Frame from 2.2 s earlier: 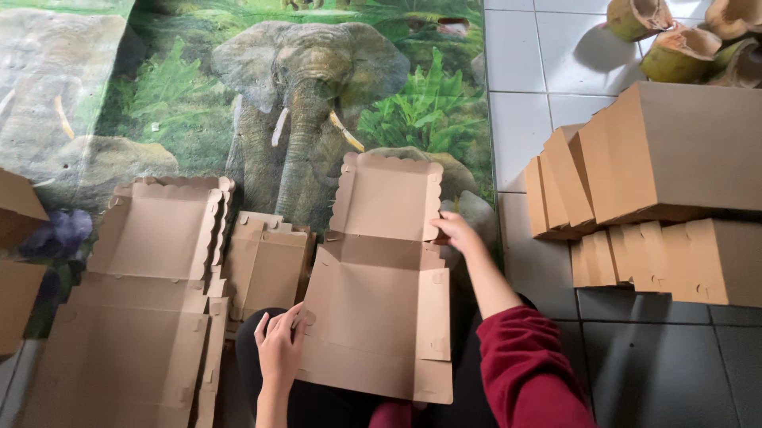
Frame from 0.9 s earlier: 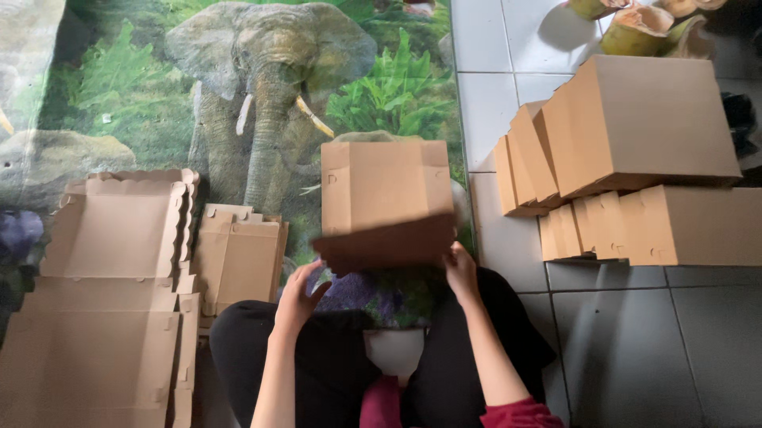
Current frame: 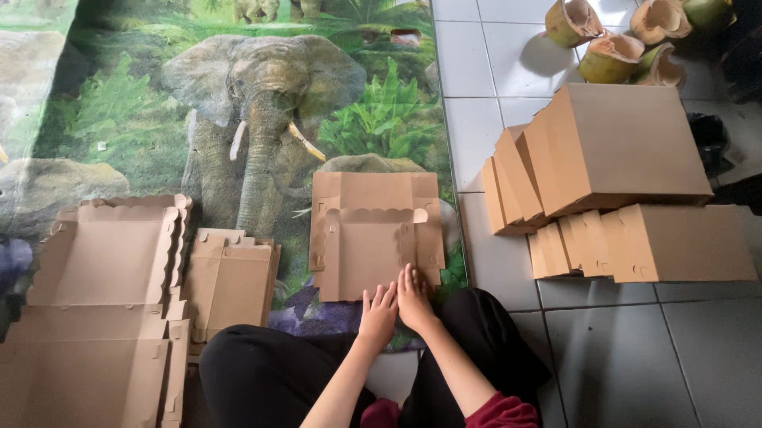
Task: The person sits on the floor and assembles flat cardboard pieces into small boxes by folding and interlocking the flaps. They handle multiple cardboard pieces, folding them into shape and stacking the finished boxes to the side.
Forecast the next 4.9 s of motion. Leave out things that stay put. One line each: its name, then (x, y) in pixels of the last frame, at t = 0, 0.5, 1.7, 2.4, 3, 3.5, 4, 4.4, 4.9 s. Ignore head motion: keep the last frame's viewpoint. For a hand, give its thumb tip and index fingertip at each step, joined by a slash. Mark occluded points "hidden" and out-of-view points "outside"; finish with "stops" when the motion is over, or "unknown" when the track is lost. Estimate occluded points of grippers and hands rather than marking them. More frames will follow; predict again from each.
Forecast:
left hand: (387, 318)/(401, 292) (392, 320)/(405, 294) (323, 323)/(318, 286) (355, 333)/(352, 306) (351, 347)/(349, 304) (346, 350)/(350, 308) (348, 351)/(351, 308) (349, 348)/(348, 305) (346, 345)/(348, 299)
right hand: (407, 300)/(404, 271) (400, 276)/(401, 245) (407, 291)/(406, 267) (360, 321)/(340, 295) (351, 275)/(336, 249) (344, 292)/(339, 258) (346, 311)/(341, 286) (348, 286)/(339, 257) (347, 248)/(335, 226)

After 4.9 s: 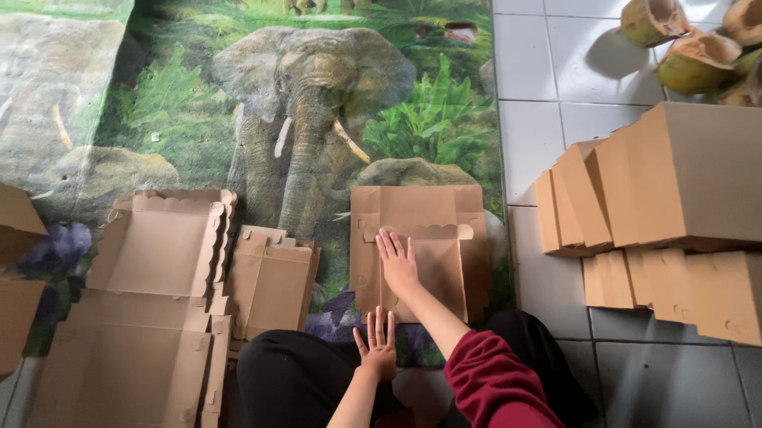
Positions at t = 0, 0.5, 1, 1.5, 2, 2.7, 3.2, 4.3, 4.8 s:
left hand: (384, 363)/(388, 315) (385, 359)/(388, 314) (386, 365)/(386, 320) (401, 359)/(386, 321) (387, 357)/(387, 320) stops
right hand: (388, 260)/(378, 236) (388, 265)/(380, 238) (384, 308)/(379, 280) (388, 323)/(381, 295) (390, 282)/(378, 255) (474, 322)/(477, 289) (445, 323)/(448, 289) (447, 323)/(448, 291) (459, 281)/(462, 274)

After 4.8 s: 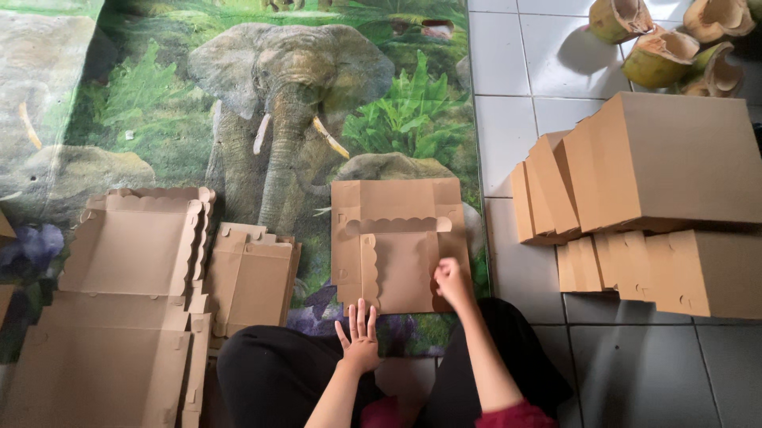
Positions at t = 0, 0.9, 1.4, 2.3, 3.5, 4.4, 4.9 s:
left hand: (371, 349)/(371, 308) (371, 349)/(372, 306) (367, 350)/(372, 305) (372, 349)/(372, 305) (363, 347)/(370, 301) (378, 352)/(371, 304) (398, 311)/(383, 284)
right hand: (438, 271)/(441, 264) (411, 240)/(426, 220) (411, 243)/(427, 221) (410, 239)/(429, 219) (373, 253)/(357, 226) (402, 279)/(379, 256) (447, 276)/(441, 264)

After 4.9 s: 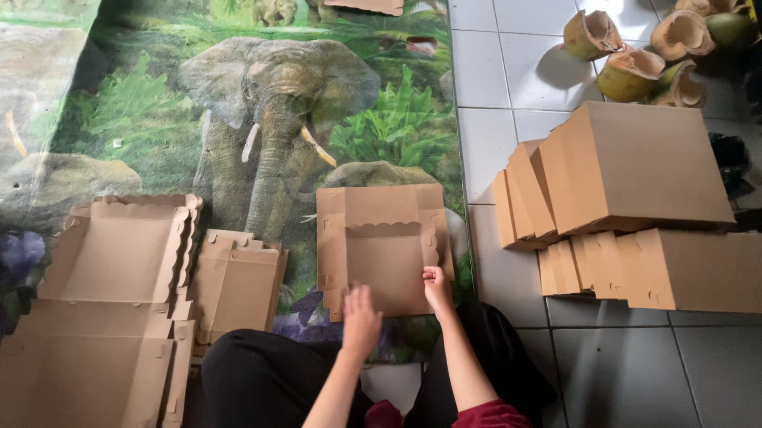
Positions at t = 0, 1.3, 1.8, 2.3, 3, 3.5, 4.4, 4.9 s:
left hand: (381, 315)/(367, 288) (370, 309)/(353, 282) (369, 310)/(353, 289) (368, 313)/(349, 283) (370, 311)/(351, 283) (368, 309)/(349, 283) (352, 313)/(335, 287) (321, 321)/(314, 300)
right hand: (430, 280)/(425, 269) (416, 269)/(402, 241) (356, 262)/(362, 237) (371, 267)/(362, 237) (393, 252)/(400, 227) (368, 262)/(346, 234) (428, 291)/(445, 269) (417, 292)/(432, 290)

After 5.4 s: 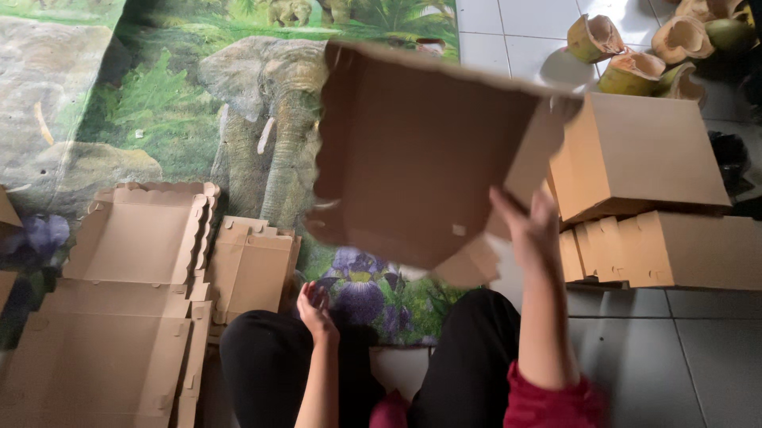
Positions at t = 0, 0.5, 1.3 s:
brown cardboard box blank with scalloped lid: (429, 172) (388, 223) (384, 217)
left hand: (301, 294)/(305, 284) (321, 289)/(315, 285) (385, 329)/(370, 291)
right hand: (484, 189)/(496, 188) (450, 196)/(462, 192) (399, 299)/(411, 283)

